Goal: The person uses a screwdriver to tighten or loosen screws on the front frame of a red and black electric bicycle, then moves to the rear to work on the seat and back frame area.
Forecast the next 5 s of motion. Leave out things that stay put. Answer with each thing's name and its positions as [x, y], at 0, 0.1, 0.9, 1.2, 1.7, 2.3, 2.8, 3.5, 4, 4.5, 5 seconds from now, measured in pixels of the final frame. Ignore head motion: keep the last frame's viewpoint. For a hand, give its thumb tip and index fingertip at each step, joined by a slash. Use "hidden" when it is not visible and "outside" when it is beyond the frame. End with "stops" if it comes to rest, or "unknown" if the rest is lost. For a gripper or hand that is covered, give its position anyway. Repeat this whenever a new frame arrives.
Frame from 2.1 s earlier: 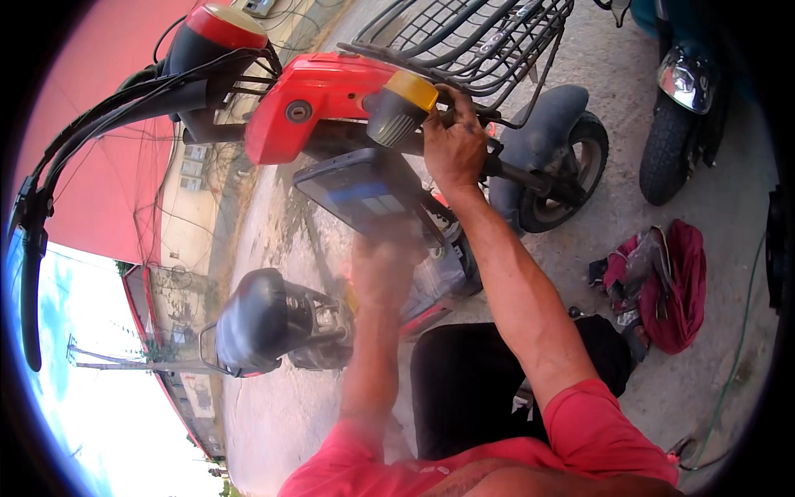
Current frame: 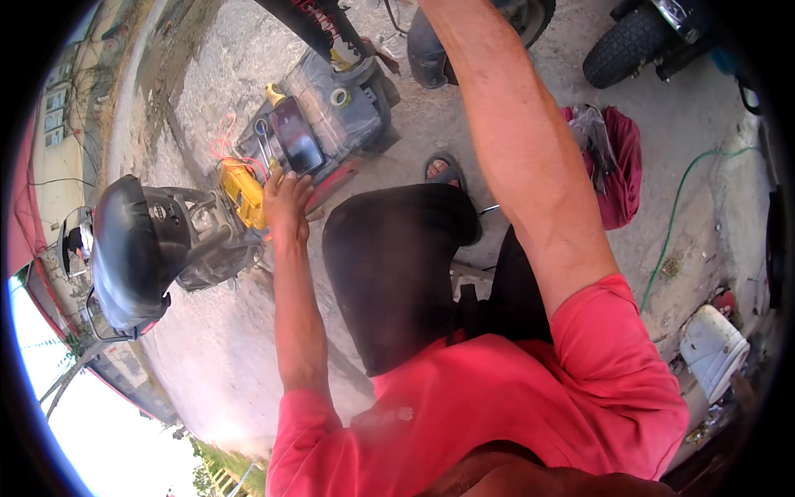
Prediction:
left hand: [292, 174]/[282, 170] [289, 179]/[281, 173] [379, 267]/[384, 266] [394, 279]/[396, 273] [411, 258]/[411, 254] [416, 177]/[414, 173] [419, 175]/[417, 170] [425, 173]/[426, 171] [429, 183]/[428, 184] [356, 200]/[353, 196] outside

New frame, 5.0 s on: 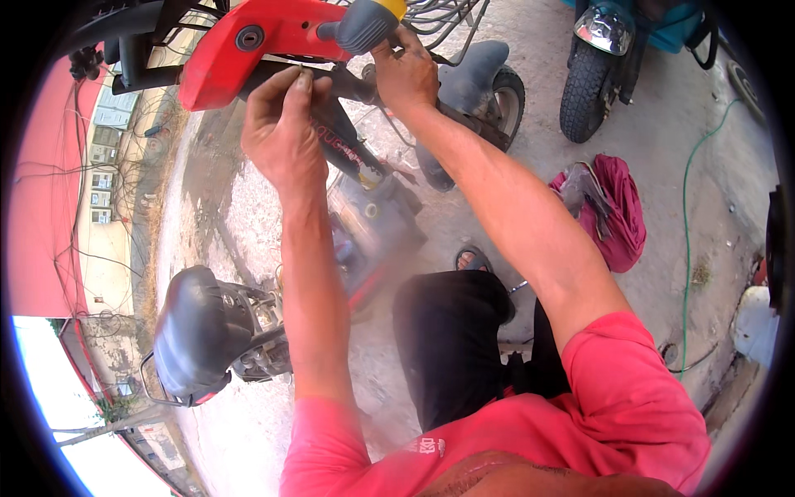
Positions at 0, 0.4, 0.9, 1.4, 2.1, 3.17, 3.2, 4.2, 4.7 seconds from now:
left hand: [301, 84]/[293, 76] [304, 34]/[296, 32] [306, 30]/[298, 33] [307, 42]/[298, 50] [345, 40]/[360, 34] [397, 19]/[413, 25] [409, 13]/[424, 20] [403, 15]/[383, 23] [401, 15]/[379, 24]
right hand: [364, 35]/[391, 28] [361, 34]/[385, 35] [362, 34]/[389, 35] [363, 35]/[388, 34] [362, 34]/[377, 30] [419, 96]/[421, 84] [433, 112]/[434, 100] [354, 322]/[340, 306] [372, 300]/[358, 288]

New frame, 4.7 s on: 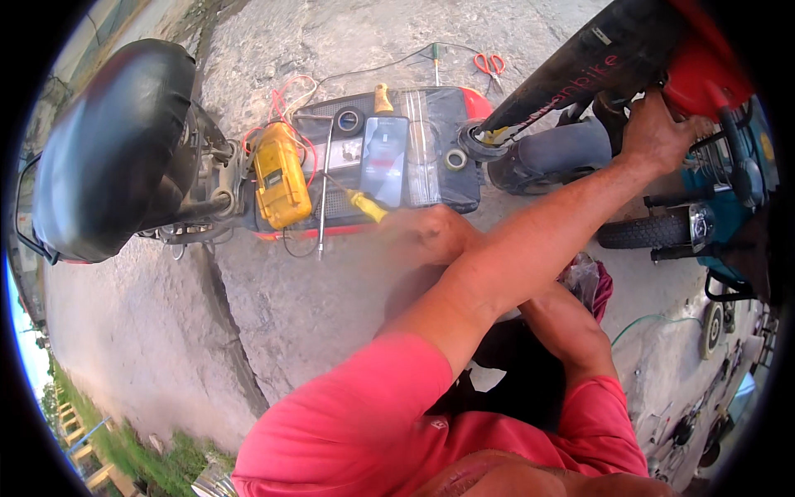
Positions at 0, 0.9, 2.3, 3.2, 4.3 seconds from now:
yellow-handled screwdriver: [361, 201] [572, 327] [733, 221] [726, 200] [736, 211]
left hand: [708, 135]/[671, 86] [697, 114]/[668, 87] stops
right hand: [391, 259]/[381, 231] [589, 369]/[579, 339] [726, 283]/[753, 253] [711, 272]/[739, 233] [758, 251]/[735, 236]

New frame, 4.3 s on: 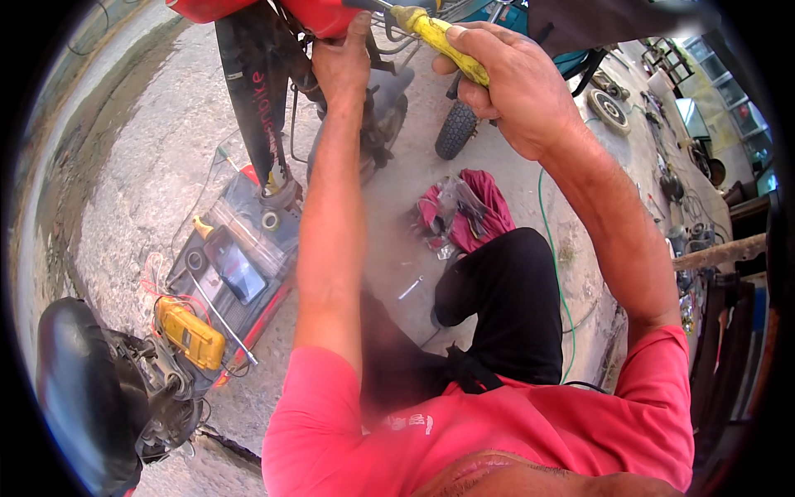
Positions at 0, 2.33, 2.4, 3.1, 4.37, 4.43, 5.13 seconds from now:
yellow-handled screwdriver: [432, 31] [441, 25] [442, 27] [444, 29] [416, 28] [418, 23] [423, 18]
right hand: [451, 27]/[434, 46] [451, 7]/[434, 24] [446, 11]/[433, 28] [456, 17]/[438, 24] [429, 33]/[420, 13] [427, 31]/[419, 10] [446, 32]/outside

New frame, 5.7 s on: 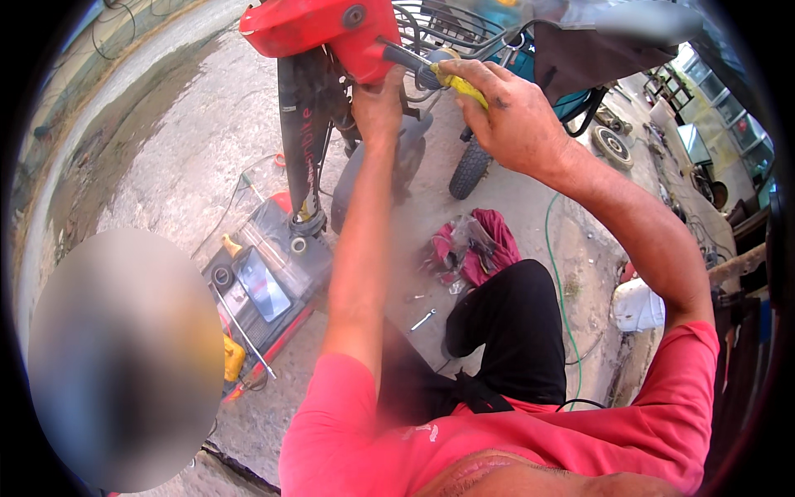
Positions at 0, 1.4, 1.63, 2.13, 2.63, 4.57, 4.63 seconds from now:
yellow-handled screwdriver: [450, 78] [444, 81] [451, 77] [444, 77] [443, 82] [434, 84] [435, 83]
right hand: [465, 93]/[451, 67] [455, 93]/[457, 73] [460, 70]/[450, 76] [461, 98]/[464, 82] [456, 93]/[458, 81] [447, 98]/[446, 73] [448, 101]/[448, 72]

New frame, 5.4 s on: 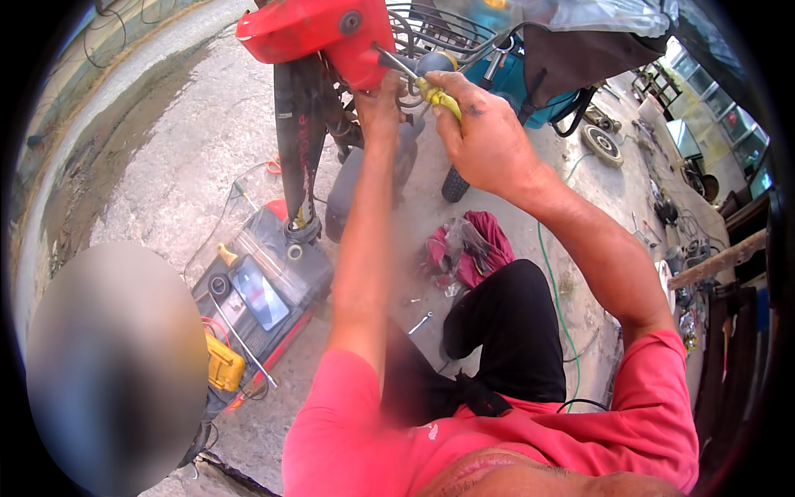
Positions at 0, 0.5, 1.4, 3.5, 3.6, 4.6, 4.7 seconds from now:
yellow-handled screwdriver: [432, 94] [444, 96] [469, 214] [444, 249] [444, 249] [453, 260] [460, 261]
left hand: [394, 68]/[382, 68] [392, 70]/[383, 69] [387, 70]/[379, 69] [376, 76]/[373, 76] [376, 76]/[375, 77] [381, 74]/[372, 73] [384, 73]/[374, 72]
right hand: [444, 107]/[436, 82] [441, 89]/[430, 82] [476, 215]/[464, 201] [448, 252]/[441, 241] [448, 253]/[440, 242] [461, 272]/[451, 252] [470, 275]/[459, 251]

